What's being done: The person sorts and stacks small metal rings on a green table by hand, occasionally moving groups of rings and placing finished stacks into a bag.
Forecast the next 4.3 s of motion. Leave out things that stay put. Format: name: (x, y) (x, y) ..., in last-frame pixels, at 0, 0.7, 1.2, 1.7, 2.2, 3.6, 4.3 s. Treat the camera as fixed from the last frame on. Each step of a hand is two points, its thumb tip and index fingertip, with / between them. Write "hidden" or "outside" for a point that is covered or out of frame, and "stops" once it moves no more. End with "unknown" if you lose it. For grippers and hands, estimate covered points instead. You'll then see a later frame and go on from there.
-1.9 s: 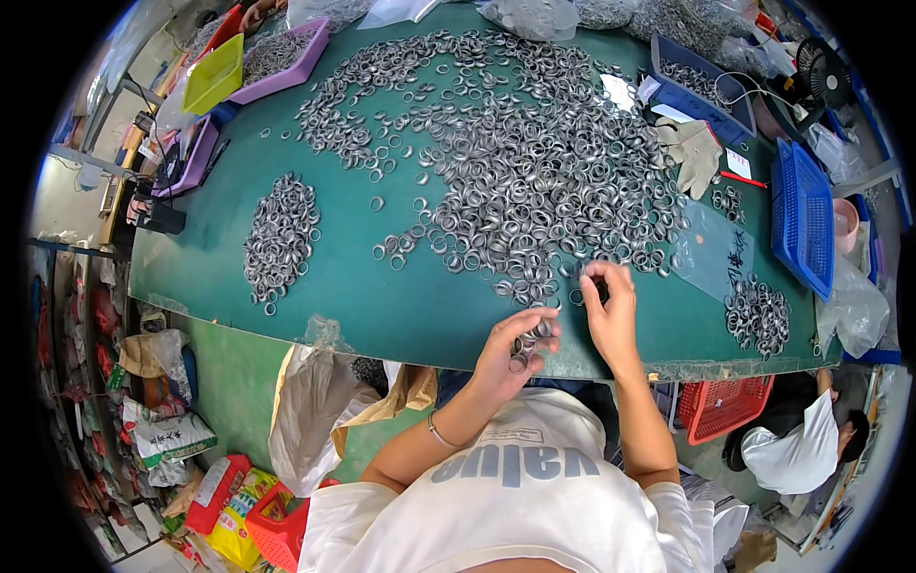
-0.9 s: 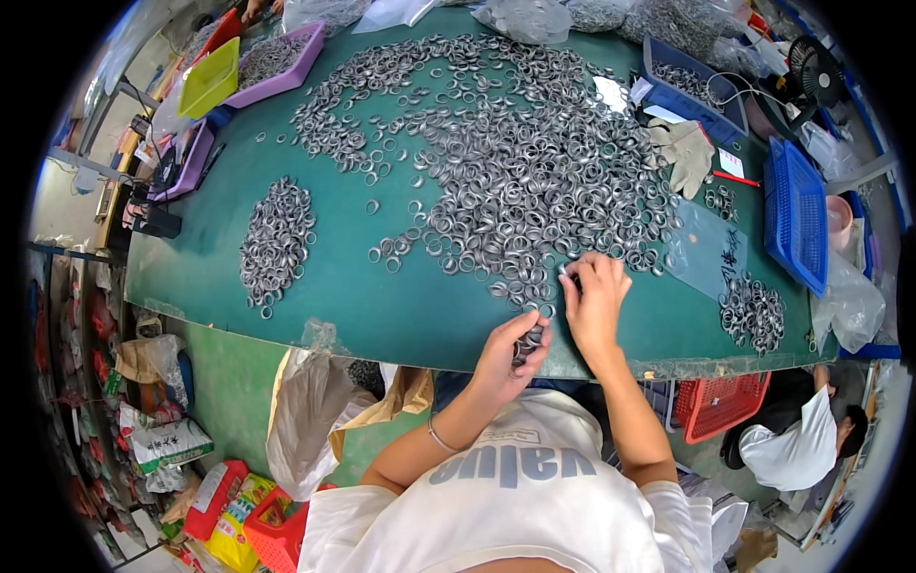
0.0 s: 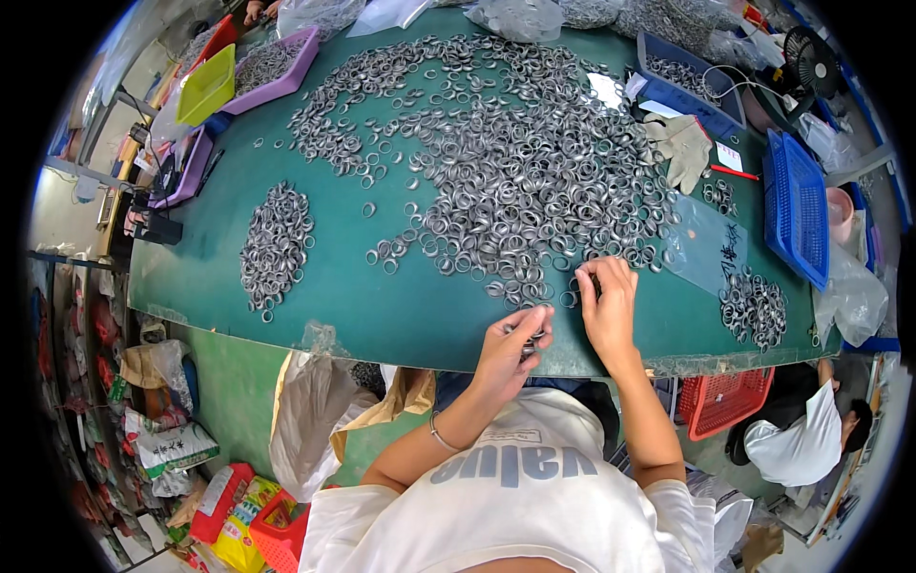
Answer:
handful of metal rings: (531, 340) (541, 346) (533, 349) (540, 350) (536, 344) (316, 264) (293, 230)
left hand: (535, 310)/(551, 311) (540, 303)/(557, 329) (540, 326)/(558, 324) (543, 308)/(561, 329) (541, 314)/(561, 312) (330, 246)/(334, 246) (326, 226)/(316, 224)
right hand: (578, 277)/(584, 273) (558, 311)/(560, 312) (594, 265)/(603, 264) (560, 331)/(560, 320) (594, 284)/(593, 281) (569, 325)/(568, 309) (561, 328)/(558, 323)

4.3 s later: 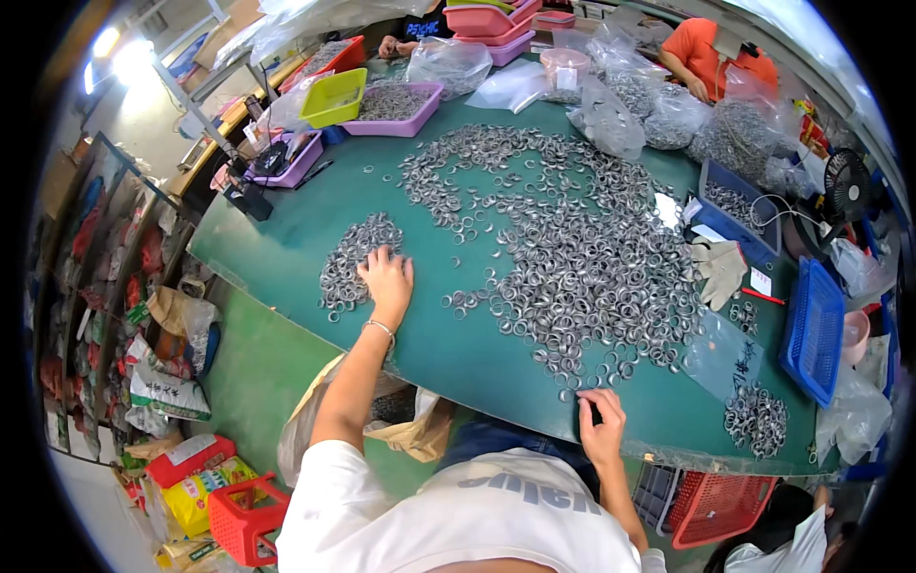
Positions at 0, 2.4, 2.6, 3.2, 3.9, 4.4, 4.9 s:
left hand: (409, 264)/(401, 259) (550, 405)/(568, 394) (557, 406)/(565, 409) (541, 401)/(554, 392) (538, 394)/(555, 387) (540, 402)/(555, 392) (537, 388)/(554, 396)
right hand: (584, 402)/(582, 397) (553, 418)/(556, 413) (569, 384)/(570, 382) (570, 383)/(568, 382) (550, 405)/(548, 404) (580, 355)/(584, 351) (568, 384)/(573, 381)

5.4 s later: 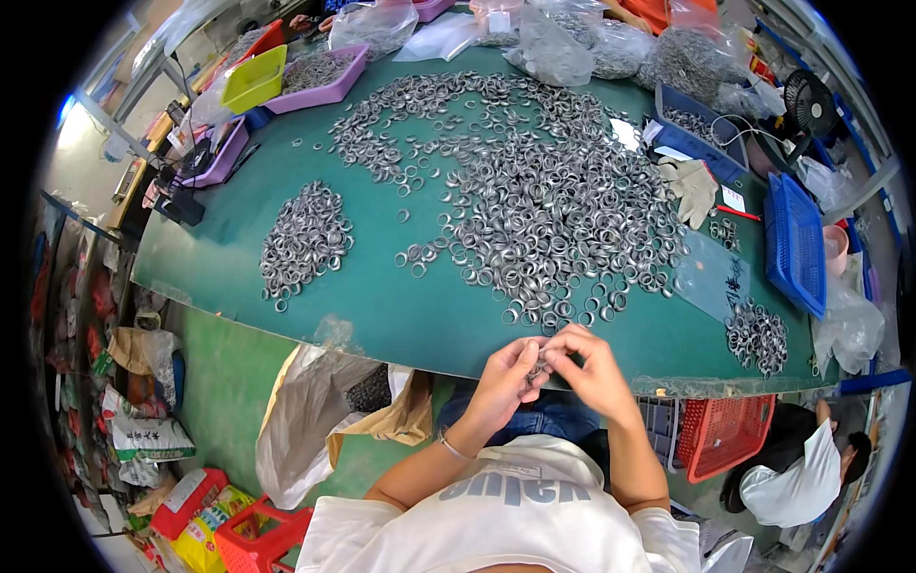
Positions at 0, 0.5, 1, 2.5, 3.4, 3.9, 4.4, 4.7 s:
handful of metal rings: (538, 368) (527, 382) (540, 365) (525, 380) (534, 379) (523, 380) (532, 356) (532, 360)
left hand: (531, 336)/(547, 351) (541, 357)/(554, 350) (537, 344)/(547, 350) (534, 348)/(546, 345) (543, 350)/(556, 351) (532, 354)/(544, 343) (545, 356)/(554, 337) (547, 362)/(555, 340)
right hand: (551, 351)/(550, 349) (583, 301)/(579, 291) (555, 354)/(555, 344) (569, 333)/(569, 330) (555, 364)/(559, 352) (554, 324)/(562, 312) (566, 369)/(560, 353) (563, 372)/(562, 357)

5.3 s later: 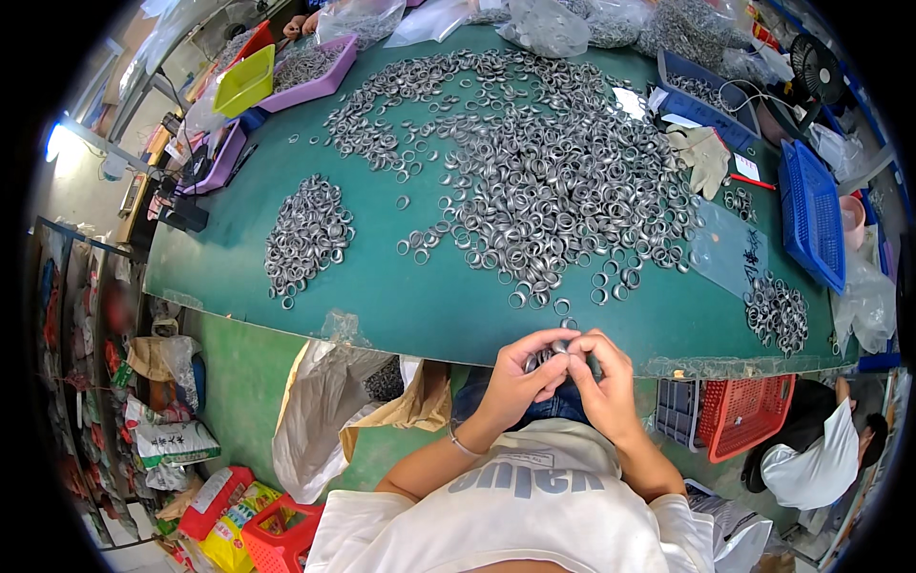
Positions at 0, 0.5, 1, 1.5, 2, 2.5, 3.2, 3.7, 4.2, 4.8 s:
handful of metal rings: (544, 355) (532, 365) (533, 348) (532, 359) (528, 358) (537, 365) (419, 299) (308, 224) hidden hidden
small metal ring: (561, 305) (561, 305) (561, 305) (561, 305) (570, 312) (551, 346) hidden hidden hidden hidden
small cluster of metal rings: (421, 242) (421, 242) (421, 242) (421, 242) (421, 242) (421, 242) (421, 242) (421, 242) (421, 242) (462, 234)
left hand: (563, 352)/(573, 333) (537, 335)/(553, 327) (550, 344)/(559, 325) (527, 327)/(550, 329) (523, 326)/(545, 326) (540, 334)/(557, 334) (419, 278)/(423, 265) (331, 229)/(328, 218) (358, 214)/(349, 193) (464, 236)/(447, 217)
right hand: (566, 362)/(565, 352) (569, 331)/(575, 320) (566, 337)/(558, 333) (576, 331)/(573, 317) (565, 319)/(570, 302) (561, 352)/(555, 339) (595, 314)/(599, 300) (594, 315)/(597, 306) (590, 315)/(595, 300) (600, 305)/(606, 291)

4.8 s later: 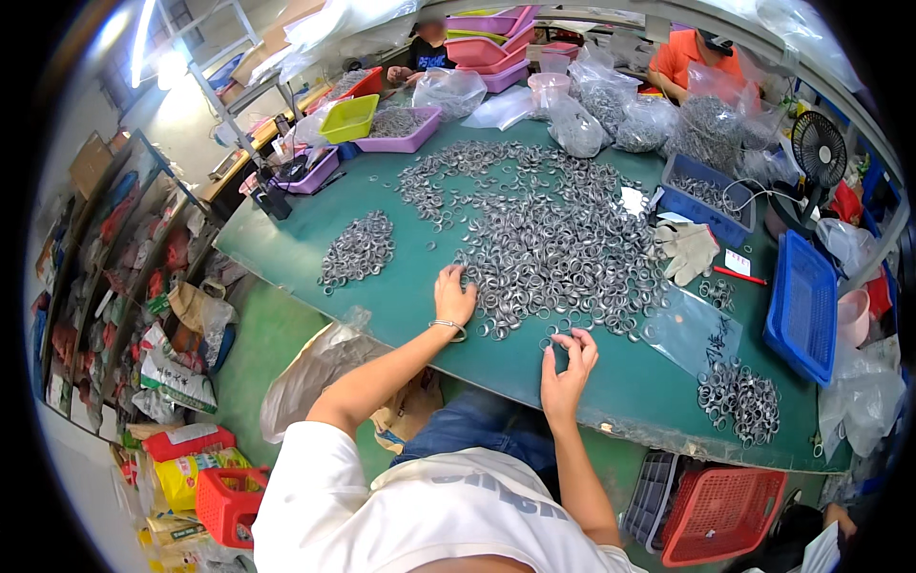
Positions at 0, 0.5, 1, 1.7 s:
small cluster of metal rings: (462, 275) (490, 292) (502, 299) hidden
left hand: (471, 283)/(463, 267) (500, 300)/(484, 281) (525, 324)/(512, 289) (468, 279)/(449, 251)

